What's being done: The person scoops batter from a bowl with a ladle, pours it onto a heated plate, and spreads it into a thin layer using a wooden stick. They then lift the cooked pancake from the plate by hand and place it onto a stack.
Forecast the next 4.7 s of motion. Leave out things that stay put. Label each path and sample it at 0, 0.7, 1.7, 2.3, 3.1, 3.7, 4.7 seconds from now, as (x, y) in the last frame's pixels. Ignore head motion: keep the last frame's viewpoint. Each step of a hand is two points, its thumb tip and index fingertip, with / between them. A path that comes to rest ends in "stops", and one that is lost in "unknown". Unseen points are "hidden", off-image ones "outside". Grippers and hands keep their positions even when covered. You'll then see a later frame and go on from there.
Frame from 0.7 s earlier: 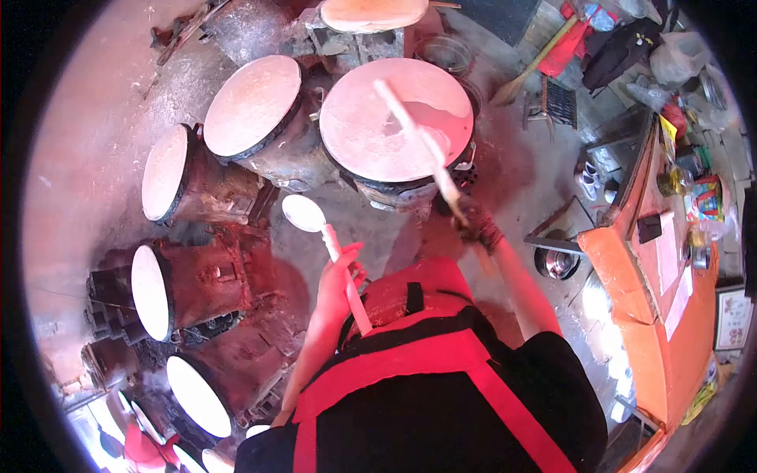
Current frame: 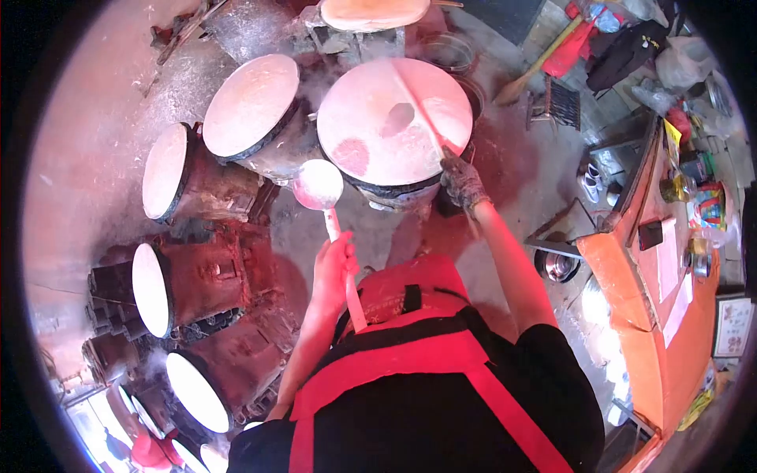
ladle with wooden handle: (332, 225) (325, 226) (325, 179) (301, 268) (179, 225) (167, 197) (206, 225)
flat wooden spreading stick: (442, 149) (413, 167) (432, 180) (370, 198) (174, 240) (163, 210) (210, 231)
thin cooked pancake: (251, 105) (251, 105) (251, 105) (251, 105) (228, 109) (249, 69) (366, 1)
left hand: (343, 239)/(349, 237) (333, 240)/(335, 241) (331, 185)/(335, 184) (302, 262)/(304, 268) (182, 225)/(184, 227) (168, 198)/(172, 196) (198, 234)/(207, 221)
right hand: (449, 165)/(446, 161) (421, 188)/(425, 178) (429, 203)/(428, 195) (412, 236)/(412, 222) (227, 154)/(219, 129) (258, 54)/(256, 50) (387, 10)/(391, 11)

